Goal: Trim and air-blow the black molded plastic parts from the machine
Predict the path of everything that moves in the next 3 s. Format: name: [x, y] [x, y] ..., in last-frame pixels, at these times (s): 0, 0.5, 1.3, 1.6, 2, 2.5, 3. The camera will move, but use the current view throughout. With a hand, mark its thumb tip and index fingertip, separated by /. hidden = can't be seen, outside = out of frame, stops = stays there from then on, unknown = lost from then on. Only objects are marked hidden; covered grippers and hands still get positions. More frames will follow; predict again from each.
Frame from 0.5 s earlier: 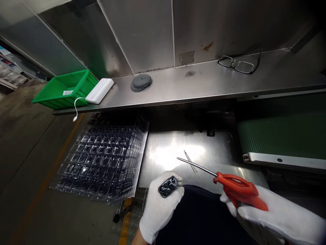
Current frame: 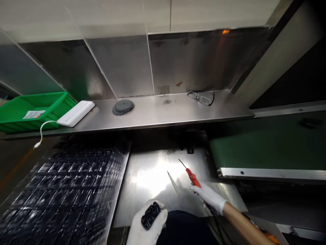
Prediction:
black molded plastic part: [151, 215] [140, 212] [144, 193] [141, 195] [140, 199] [126, 203] [124, 207]
red air blow gun: [193, 177] [167, 156] stops
left hand: [165, 208]/[164, 211] [133, 196]/[150, 199] [141, 193]/[151, 181] [131, 192]/[145, 185] [127, 192]/[147, 189] [108, 206]/[132, 188] [103, 213]/[130, 193]
right hand: [191, 185]/[191, 188] [166, 161]/[170, 160] [170, 187]/[170, 178] [172, 185]/[171, 182] [172, 186]/[171, 184] stops

